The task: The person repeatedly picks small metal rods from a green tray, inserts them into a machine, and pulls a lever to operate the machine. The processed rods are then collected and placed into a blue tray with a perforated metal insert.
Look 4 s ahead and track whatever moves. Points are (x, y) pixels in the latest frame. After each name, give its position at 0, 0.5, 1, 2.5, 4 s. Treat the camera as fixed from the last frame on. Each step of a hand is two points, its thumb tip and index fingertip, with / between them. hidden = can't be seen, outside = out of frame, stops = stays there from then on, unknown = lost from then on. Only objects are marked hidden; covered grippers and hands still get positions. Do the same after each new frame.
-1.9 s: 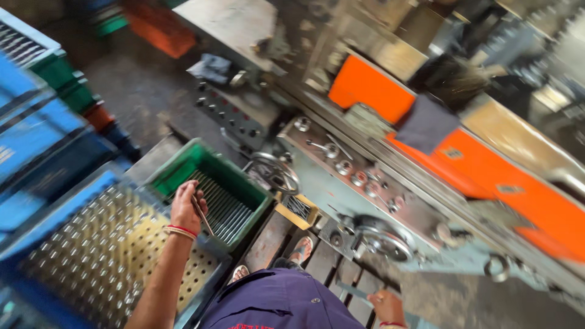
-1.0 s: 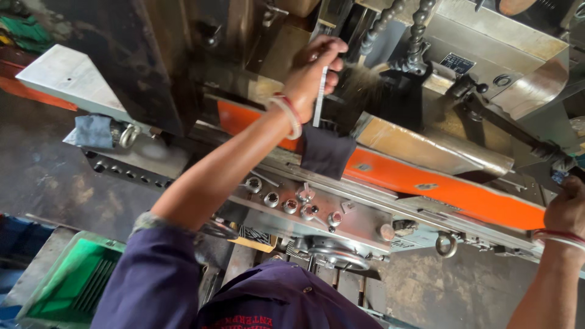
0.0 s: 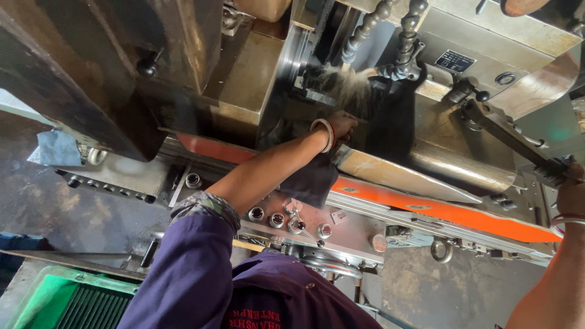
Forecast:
small steel rod: (336, 126) (349, 125) (354, 113) (351, 109) (349, 75)
left hand: (360, 122)/(360, 120) (361, 69)/(361, 77) (349, 55)/(355, 68) (334, 53)/(339, 59) (329, 62)/(333, 64)
right hand: (574, 156)/(567, 159) (575, 160)/(572, 174) (582, 179)/(580, 206) (576, 187)/(574, 208) (566, 186)/outside

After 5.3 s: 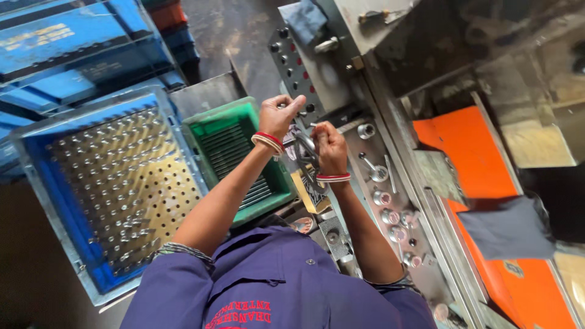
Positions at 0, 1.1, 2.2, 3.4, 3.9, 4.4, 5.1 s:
small steel rod: (303, 122) (222, 137) hidden hidden hidden hidden hidden
small steel rod: hidden hidden hidden (207, 167) (251, 178) (276, 189) (282, 209)
left hand: (303, 98)/(295, 112) (167, 128)/(169, 144) (184, 150)/(183, 156) (191, 148)/(188, 141) (234, 132)/(238, 149) (277, 159)/(281, 163) (289, 193)/(284, 202)
right hand: (318, 126)/(312, 136) (230, 136)/(230, 133) (222, 135)/(225, 135) (221, 174)/(217, 167) (270, 195)/(272, 194) (269, 221)/(281, 209) (288, 228)/(291, 219)

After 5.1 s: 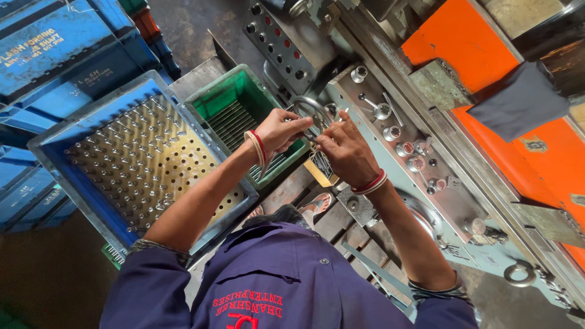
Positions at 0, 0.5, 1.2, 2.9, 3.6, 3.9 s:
small steel rod: (306, 135) (298, 130) (232, 143) hidden (583, 81) (575, 85)
left hand: (309, 119)/(306, 133) (303, 115)/(301, 127) (222, 105)/(223, 104) (580, 84)/(572, 88) outside outside
right hand: (318, 147)/(318, 139) (305, 150)/(307, 166) (381, 244)/(383, 252) unknown

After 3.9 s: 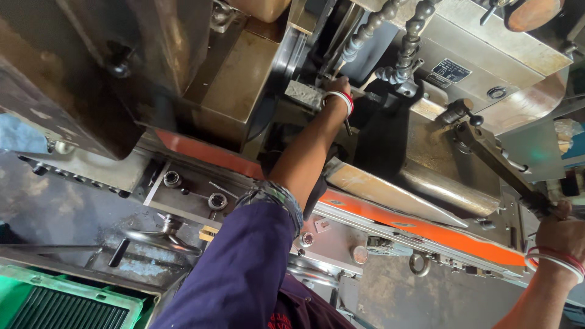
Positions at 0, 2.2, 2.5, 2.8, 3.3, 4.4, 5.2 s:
small steel rod: (347, 86) (331, 89) (334, 89) (349, 100) (180, 133) outside outside
small steel rod: (347, 124) (342, 81) (346, 82) (339, 81) (339, 81) hidden hidden
left hand: (348, 65)/(350, 78) (323, 66)/(324, 66) (323, 66)/(329, 65) (346, 67)/(348, 62) (199, 145)/(180, 122) outside outside
right hand: (563, 212)/(556, 234) (551, 215)/(557, 228) (548, 218)/(565, 228) (525, 216)/(546, 219) (176, 208)/(174, 187) outside/(5, 313) (4, 319)/(3, 313)

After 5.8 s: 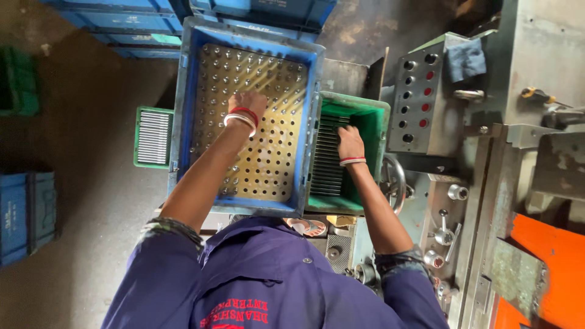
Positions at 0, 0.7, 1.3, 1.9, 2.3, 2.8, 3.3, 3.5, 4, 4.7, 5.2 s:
small steel rod: hidden (330, 146) (367, 203) (377, 206) (370, 211) (364, 226) (340, 207) (324, 157) (398, 184) outside hidden
left hand: (256, 103)/(257, 103) (320, 115)/(311, 127) (387, 160)/(388, 167) (393, 188)/(375, 196) (386, 196)/(365, 204) (389, 216)/(370, 220) (395, 179)/(388, 184) (346, 131)/(339, 138) (441, 167)/(439, 168) outside outside
right hand: (340, 131)/(335, 126) (341, 168)/(340, 169) (358, 221)/(372, 221) (377, 229)/(383, 222) (372, 230)/(380, 225) (354, 242)/(365, 257) (378, 249)/(379, 270) (379, 284)/(374, 300) outside outside outside

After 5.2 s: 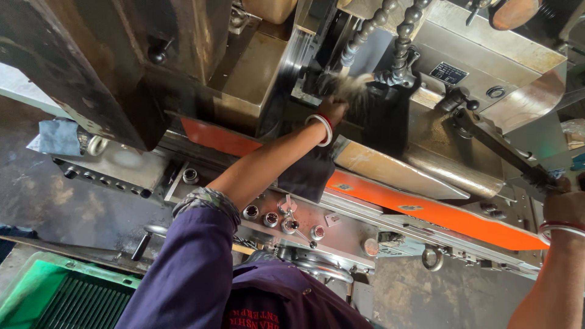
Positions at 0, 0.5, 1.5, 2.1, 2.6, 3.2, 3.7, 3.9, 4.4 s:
small steel rod: hidden hidden (355, 83) (354, 82) (355, 84) (351, 83) (324, 86) (323, 81) (335, 85)
small steel rod: hidden hidden (354, 116) (349, 115) (349, 118) (353, 111) (344, 96) (341, 91) (352, 81)
left hand: (354, 98)/(353, 98) (355, 117)/(355, 118) (350, 59)/(354, 70) (348, 62)/(348, 75) (350, 63)/(352, 69) (334, 55)/(343, 60) (337, 77)/(342, 83) (331, 67)/(336, 73) (330, 64)/(330, 63)
right hand: (564, 173)/(563, 196) (562, 174)/(557, 185) (569, 194)/(565, 212) (573, 199)/(564, 219) (574, 199)/(570, 216) (557, 204)/(549, 216) unknown

